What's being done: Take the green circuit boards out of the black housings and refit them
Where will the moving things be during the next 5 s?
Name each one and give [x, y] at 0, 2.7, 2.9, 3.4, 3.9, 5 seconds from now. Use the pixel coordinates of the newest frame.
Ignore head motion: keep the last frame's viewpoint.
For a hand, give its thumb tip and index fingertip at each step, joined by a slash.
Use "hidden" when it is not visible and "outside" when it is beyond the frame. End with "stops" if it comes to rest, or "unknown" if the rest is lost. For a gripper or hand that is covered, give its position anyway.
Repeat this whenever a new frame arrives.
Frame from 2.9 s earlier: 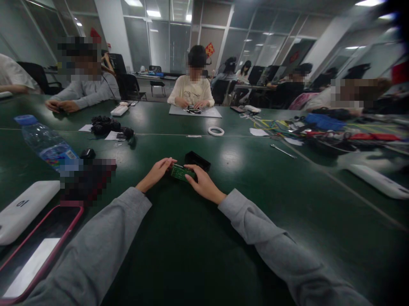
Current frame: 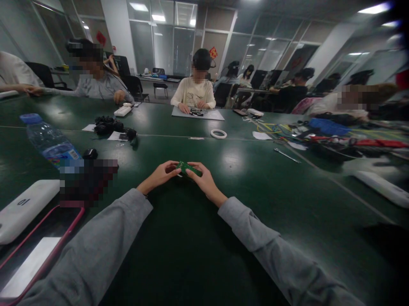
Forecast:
green circuit board with small display: [185, 168] hidden [201, 158] [178, 172] [186, 163] [184, 164]
black plastic housing: [387, 240] [266, 166] [200, 159] [180, 174] [187, 164] [187, 165]
left hand: [180, 171]/[181, 165] [173, 161]/[178, 164] [172, 161]/[173, 157] [172, 160]/[176, 159] [174, 163]/[177, 166] [171, 158]/[174, 169]
right hand: [187, 171]/[188, 165] [252, 166]/[260, 159] [203, 165]/[204, 154] [179, 180]/[181, 163] [197, 164]/[199, 156] [194, 162]/[195, 158]

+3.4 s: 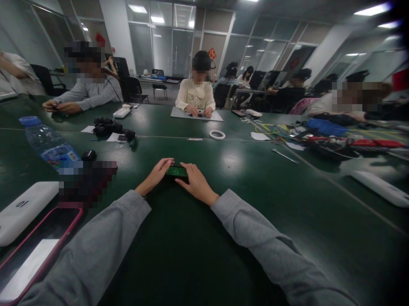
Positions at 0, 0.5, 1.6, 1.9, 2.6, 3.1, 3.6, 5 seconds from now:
green circuit board with small display: [177, 172] [184, 163] [183, 164] [183, 165] [181, 169] stops
black plastic housing: [177, 173] [184, 164] stops
left hand: [171, 160]/[174, 159] [173, 163]/[176, 166] [169, 158]/[173, 169] [168, 159]/[170, 159] [172, 162]/[174, 160] stops
right hand: [178, 180]/[180, 163] [196, 164]/[197, 156] [193, 162]/[194, 158] [183, 175]/[188, 160] [183, 174]/[184, 161] [189, 167]/[188, 161] [190, 166]/[190, 160] [190, 167]/[189, 163]

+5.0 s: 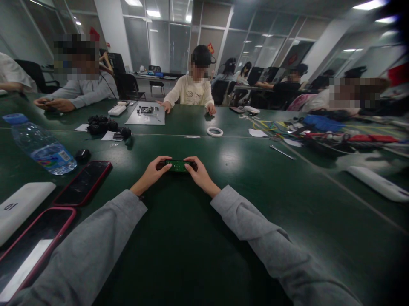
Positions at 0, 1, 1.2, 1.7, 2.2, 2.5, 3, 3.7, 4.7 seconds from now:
right hand: [187, 165]/[185, 161] [188, 164]/[186, 156] [189, 164]/[186, 155] [186, 167]/[187, 157] [187, 166]/[187, 157] [187, 166]/[187, 158] [187, 168]/[186, 158] [184, 171]/[186, 159] [179, 173]/[186, 162]

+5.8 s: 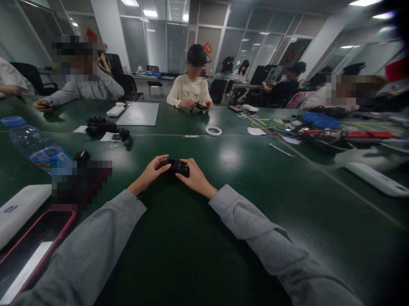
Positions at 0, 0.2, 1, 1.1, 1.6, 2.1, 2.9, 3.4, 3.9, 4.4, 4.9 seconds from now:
green circuit board with small display: hidden hidden [178, 168] [178, 168] [175, 167] [174, 168] [174, 166] [173, 165] [172, 166] [171, 164] [170, 169]
black plastic housing: [177, 167] [177, 167] [195, 154] [193, 155] [186, 159] [187, 159] [194, 154] [192, 156] [190, 159] [191, 157] [188, 158]
right hand: [178, 175]/[181, 162] [177, 175]/[180, 163] [196, 156]/[202, 152] [193, 158]/[200, 152] [187, 162]/[193, 156] [187, 162]/[193, 156] [196, 159]/[200, 149] [194, 161]/[194, 153] [193, 163]/[192, 155] [193, 163]/[198, 154] [191, 163]/[194, 154]

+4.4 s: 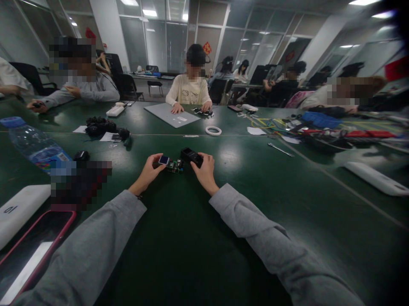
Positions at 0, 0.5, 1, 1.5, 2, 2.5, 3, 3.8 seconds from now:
green circuit board with small display: [171, 164] [170, 169] [168, 169] [168, 170] [168, 170] [168, 170] [168, 170] [174, 174]

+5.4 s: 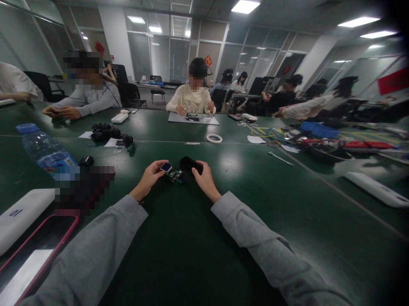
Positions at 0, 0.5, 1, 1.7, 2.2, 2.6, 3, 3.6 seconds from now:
black plastic housing: [190, 166] [183, 167] [181, 168] [180, 167] [180, 168] [180, 168] [181, 169] [184, 167]
right hand: [193, 168]/[197, 162] [187, 171]/[186, 163] [187, 171]/[184, 162] [186, 172]/[184, 162] [188, 170]/[184, 163] [185, 173]/[184, 163] [178, 188]/[179, 166] [190, 176]/[189, 161]

